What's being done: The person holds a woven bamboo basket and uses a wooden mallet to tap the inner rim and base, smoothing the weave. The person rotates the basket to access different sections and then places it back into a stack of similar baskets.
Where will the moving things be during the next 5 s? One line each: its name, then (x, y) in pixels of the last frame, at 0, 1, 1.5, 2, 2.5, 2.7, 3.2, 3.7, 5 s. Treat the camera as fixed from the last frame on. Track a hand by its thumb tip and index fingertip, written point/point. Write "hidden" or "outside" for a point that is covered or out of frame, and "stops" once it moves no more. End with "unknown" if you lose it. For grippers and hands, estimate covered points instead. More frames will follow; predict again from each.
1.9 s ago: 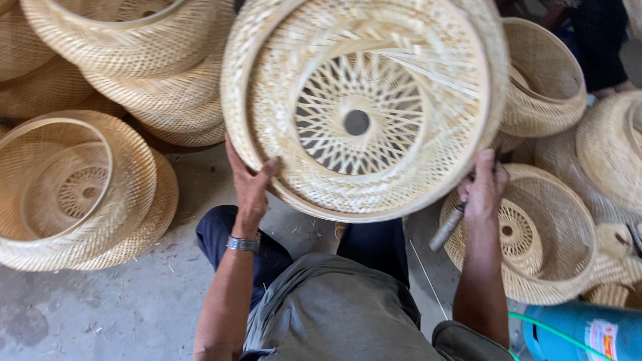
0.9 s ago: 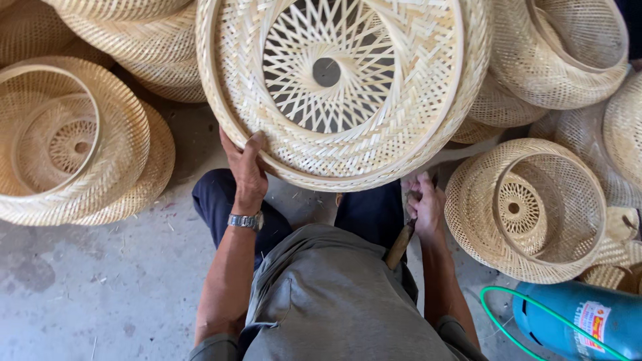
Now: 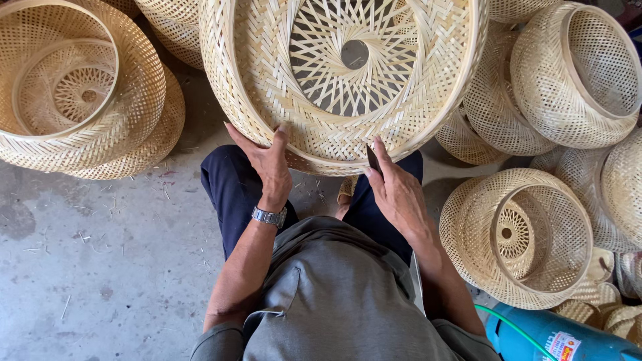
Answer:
round woven bamboo basket: (346, 55) (338, 51) (363, 54) (384, 56) (384, 58) (383, 57) (376, 52) (369, 50) (371, 48)
knife with wooden handle: (386, 183) (403, 202) (425, 187) (403, 179) (402, 182) (399, 182) (397, 181) (449, 190) (394, 178)
left hand: (285, 131)/(228, 122) (282, 135)/(227, 128) (285, 130)/(231, 115) (295, 131)/(236, 113) (296, 132)/(237, 114) (295, 132)/(240, 115) (291, 133)/(235, 118) (285, 131)/(233, 118) (287, 131)/(229, 118)
right hand: (367, 170)/(381, 133) (396, 151)/(405, 124) (369, 184)/(359, 142) (341, 178)/(325, 141) (342, 173)/(324, 144) (342, 174)/(322, 148) (345, 166)/(334, 140) (431, 171)/(451, 135) (337, 158)/(327, 132)

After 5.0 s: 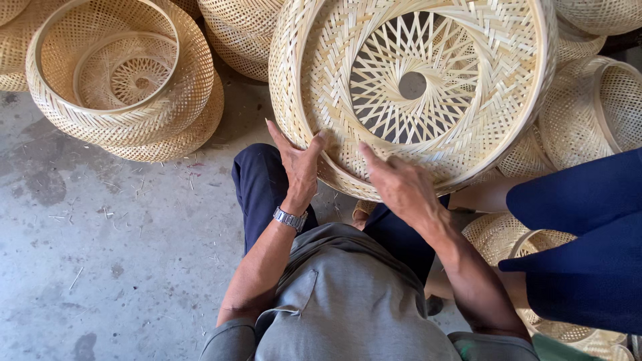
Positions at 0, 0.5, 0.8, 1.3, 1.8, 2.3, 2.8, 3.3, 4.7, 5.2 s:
round woven bamboo basket: (412, 72) (410, 76) (410, 76) (415, 81) (420, 95) (419, 100) (416, 105) (427, 68) (340, 80) (353, 61)
knife with wooden handle: (421, 196) (420, 199) (417, 196) (434, 191) (372, 160) (399, 175) (534, 207) (431, 237) (488, 160) (488, 174)
left hand: (322, 139)/(267, 120) (320, 139)/(265, 120) (319, 140)/(267, 122) (323, 141)/(271, 121) (333, 151)/(277, 127) (338, 153)/(277, 129) (327, 160)/(278, 135) (322, 146)/(285, 119) (255, 166)/(244, 144) (277, 165)/(261, 137)
right hand: (367, 170)/(362, 144) (361, 184)/(354, 152) (361, 183)/(349, 159) (376, 158)/(370, 132) (331, 134)/(328, 94) (367, 119)/(365, 94) (571, 148)/(555, 156) (479, 198)/(438, 189) (495, 100)/(470, 110) (509, 131)/(488, 103)

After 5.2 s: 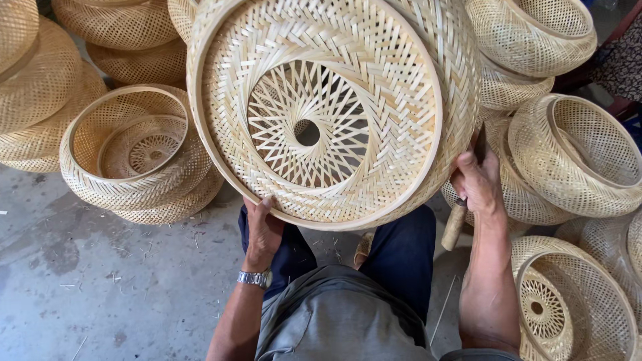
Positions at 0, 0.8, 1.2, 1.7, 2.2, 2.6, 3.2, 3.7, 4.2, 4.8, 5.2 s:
round woven bamboo basket: (329, 105) (292, 77) (295, 79) (312, 83) (329, 86) (329, 90) (333, 74) (348, 70) (350, 69) (346, 68) (342, 65)
knife with wooden handle: (463, 196) (400, 263) (435, 228) (501, 101) (516, 98) (523, 116) (480, 172) (428, 186) (439, 185) (421, 183) (416, 180)
left hand: (270, 202)/(256, 177) (269, 182)/(238, 164) (267, 182)/(236, 164) (272, 184)/(248, 163) (276, 185)/(251, 163) (276, 185)/(257, 164) (279, 160)/(252, 142) (283, 159)/(246, 139) (286, 161)/(250, 140) (287, 162)/(247, 146) (286, 160)/(246, 146)
right hand: (472, 155)/(456, 130) (404, 223)/(392, 219) (433, 194)/(426, 171) (423, 104)/(439, 90) (418, 106)/(443, 98) (423, 113)/(450, 105) (404, 168)/(415, 133) (362, 188)/(338, 160) (369, 178)/(350, 145) (355, 175)/(335, 138) (350, 168)/(332, 135)

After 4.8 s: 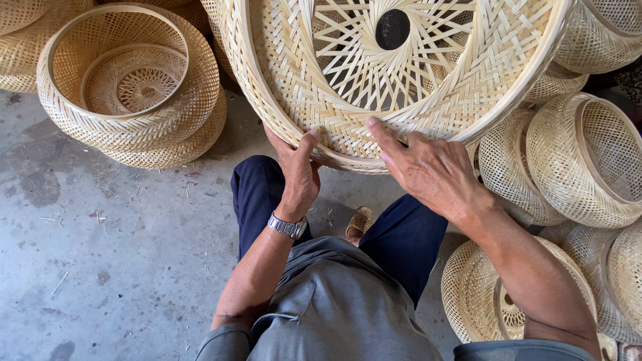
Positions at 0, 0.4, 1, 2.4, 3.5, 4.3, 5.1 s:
round woven bamboo basket: (393, 42) (389, 39) (371, 33) (369, 46) stops
knife with wooden handle: (456, 178) (451, 174) (446, 173) (429, 179) (416, 165) (436, 165) (430, 170)
left hand: (314, 137)/(268, 112) (313, 134)/(266, 113) (304, 134)/(257, 116) (301, 140)/(254, 116) stops
right hand: (385, 161)/(372, 119) (380, 152)/(369, 115) (395, 159)/(389, 111) (375, 172)/(367, 122) (359, 150)/(345, 121) (366, 148)/(353, 114) (367, 161)/(352, 119)

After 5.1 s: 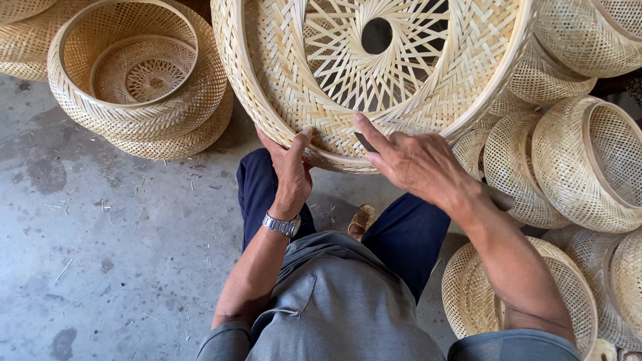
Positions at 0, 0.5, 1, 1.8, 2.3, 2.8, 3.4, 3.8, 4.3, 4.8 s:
round woven bamboo basket: (376, 44) (385, 42) (355, 54) (336, 49) (338, 51) (322, 50) (354, 79) (385, 95) (393, 96) (397, 109)
knife with wooden handle: (436, 170) (443, 176) (408, 258) (541, 181) (514, 174) (435, 255) (433, 232) (449, 228) (443, 236) (441, 244)
left hand: (305, 137)/(262, 115) (306, 138)/(263, 113) (290, 145)/(276, 116) (283, 146)/(248, 113) (283, 147)/(249, 116) (274, 154)/(243, 124) (280, 175)/(259, 141) (290, 177)/(281, 148) (292, 175)/(294, 152) (297, 184)/(310, 167)
right hand: (373, 160)/(359, 117) (385, 158)/(370, 138) (415, 214)/(400, 207) (446, 159)/(440, 115) (435, 148)/(424, 117) (416, 204)/(405, 219) (446, 191)/(428, 196) (483, 170)/(464, 168) (484, 174)/(467, 160) (485, 163)/(467, 146)

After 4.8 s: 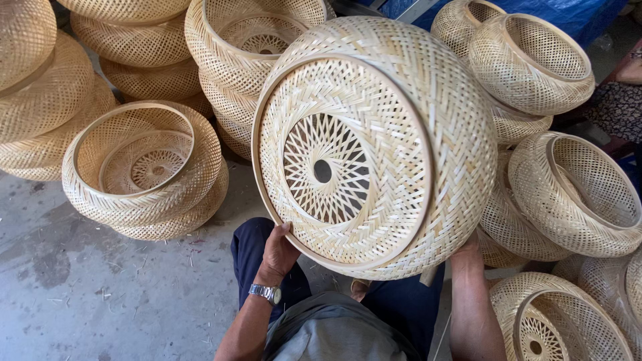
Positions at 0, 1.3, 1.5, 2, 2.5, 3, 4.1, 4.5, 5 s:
round woven bamboo basket: (371, 148) (348, 137) (351, 134) (354, 118) (328, 105) (317, 101) (297, 98) (292, 100) (289, 95)
knife with wooden handle: (431, 271) (442, 190) (446, 181) (438, 190) (457, 192) (408, 189) (376, 210) (377, 207) (410, 202)
left hand: (287, 226)/(299, 208) (294, 212)/(320, 201) (291, 209)/(319, 201) (281, 177)/(305, 175) (269, 158)/(275, 151) (266, 158)/(278, 155) (273, 170)/(272, 163) (280, 179)/(269, 175) (270, 174)/(274, 164)
right hand: (458, 189)/(440, 175) (428, 150)/(425, 156) (433, 141)/(431, 147) (442, 127)/(428, 129) (468, 132)/(449, 131) (382, 177)/(393, 138) (358, 171)/(379, 135) (366, 163)/(379, 138) (391, 182)/(404, 149)

